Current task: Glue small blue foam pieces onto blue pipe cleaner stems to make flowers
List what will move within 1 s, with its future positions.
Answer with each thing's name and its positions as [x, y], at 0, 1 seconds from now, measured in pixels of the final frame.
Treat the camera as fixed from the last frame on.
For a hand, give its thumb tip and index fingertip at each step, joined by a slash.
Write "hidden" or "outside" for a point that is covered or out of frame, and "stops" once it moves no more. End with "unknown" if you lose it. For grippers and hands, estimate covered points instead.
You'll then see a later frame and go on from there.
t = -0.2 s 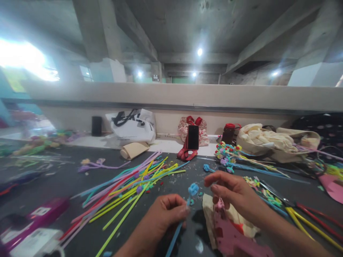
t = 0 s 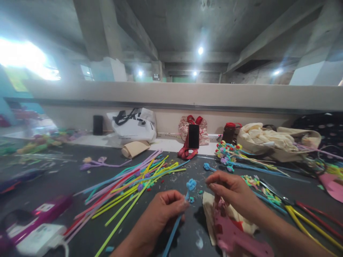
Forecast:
right hand: [211, 186]/[207, 186] [270, 175]/[263, 173]

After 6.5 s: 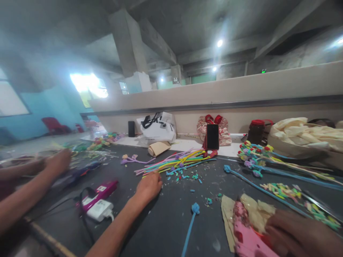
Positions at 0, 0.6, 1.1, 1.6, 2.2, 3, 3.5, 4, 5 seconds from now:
blue pipe cleaner flower stem: [190, 228] [179, 234] [194, 217] [187, 202] [191, 201] [190, 199] [190, 201] [197, 204] [196, 205]
small blue foam piece: hidden hidden hidden hidden hidden [198, 181] [197, 185] [203, 188] hidden
left hand: [164, 181]/[161, 180] [189, 217]/[189, 219] [209, 200]/[205, 206] [186, 179]/[188, 177] [187, 186]/[192, 185] [192, 185]/[191, 192] [194, 187]/[192, 192] [199, 192]/[201, 200] [197, 196]/[196, 208]

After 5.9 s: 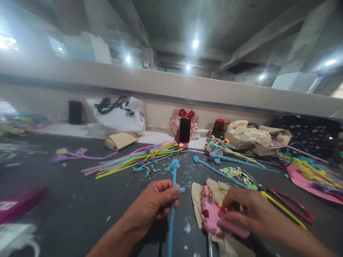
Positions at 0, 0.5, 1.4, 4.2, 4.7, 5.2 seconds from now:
blue pipe cleaner flower stem: [173, 202] [192, 201] [190, 193] [189, 194] [191, 195] [186, 191]
pink hot glue gun: [213, 215] [214, 214] [244, 164] hidden hidden [232, 191]
small blue foam piece: [182, 190] [188, 187] [197, 183] hidden [200, 190] [195, 181]
left hand: [182, 188]/[176, 199] [203, 187]/[198, 194] [200, 180]/[196, 191] [198, 188]/[194, 197] [200, 187]/[197, 204] [195, 178]/[192, 196]
right hand: [226, 214]/[227, 216] [231, 225]/[229, 224] [247, 173]/[239, 182] unknown

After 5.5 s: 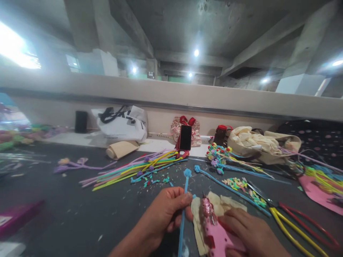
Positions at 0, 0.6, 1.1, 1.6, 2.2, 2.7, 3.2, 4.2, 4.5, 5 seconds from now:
blue pipe cleaner flower stem: [184, 208] [191, 212] [194, 215] [195, 215] [193, 212] [195, 214] [194, 213] [195, 215] [197, 215] [194, 214]
small blue foam piece: [194, 196] [199, 204] [204, 211] [204, 208] [204, 205] hidden hidden [205, 210] [206, 207] [203, 206]
left hand: [193, 193]/[189, 208] [203, 201]/[199, 221] [206, 207]/[204, 225] [204, 206]/[201, 230] [204, 201]/[200, 217] [209, 205]/[202, 219] [209, 201]/[205, 219] [209, 207]/[206, 213] [213, 211]/[209, 215] [208, 204]/[205, 215]
right hand: [226, 252]/[218, 225] [217, 214]/[213, 215] [207, 209]/[205, 213] [209, 215]/[205, 217] [204, 208]/[205, 210] [207, 214]/[207, 220] [207, 204]/[208, 206] [207, 202]/[209, 215] [207, 199]/[209, 211] [205, 203]/[207, 212]

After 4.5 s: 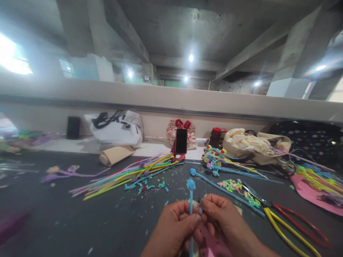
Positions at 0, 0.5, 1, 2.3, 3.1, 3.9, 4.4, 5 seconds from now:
blue pipe cleaner flower stem: [191, 219] [188, 218] [190, 221] [195, 226] [194, 227] [194, 225] [196, 225] [198, 224]
small blue foam piece: [200, 211] [197, 210] [209, 202] [205, 214] [205, 215] [204, 216] hidden hidden
left hand: [206, 214]/[203, 219] [201, 207]/[199, 220] [204, 213]/[196, 242] [195, 229]/[195, 254] [194, 228]/[193, 252] [195, 227]/[190, 252] unknown
right hand: [201, 202]/[204, 215] [199, 207]/[201, 216] [211, 200]/[214, 207] [207, 205]/[207, 212] [207, 206]/[207, 214] [205, 209]/[207, 217] [216, 186]/[211, 184] [210, 232]/[198, 202]

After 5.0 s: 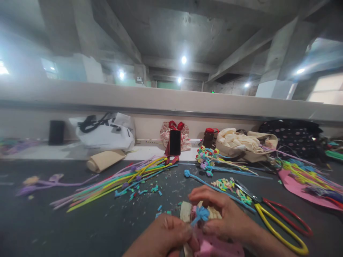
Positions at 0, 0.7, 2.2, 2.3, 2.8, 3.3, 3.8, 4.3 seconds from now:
blue pipe cleaner flower stem: [190, 228] [185, 220] [171, 212] [167, 212] [153, 220] [128, 225] [128, 225] [142, 222]
left hand: [196, 224]/outside [191, 213]/[198, 239] [172, 196]/[181, 207] [168, 194]/[178, 201] [159, 186]/[169, 185] [142, 186]/[143, 195] [146, 190]/[144, 201] [152, 195]/[152, 203]
right hand: [202, 235]/[191, 204] [204, 217]/[195, 191] [206, 173]/[206, 179] [204, 179]/[204, 190] [148, 210]/[150, 223] [162, 202]/[163, 206] [165, 208]/[157, 212] [169, 203]/[167, 207]

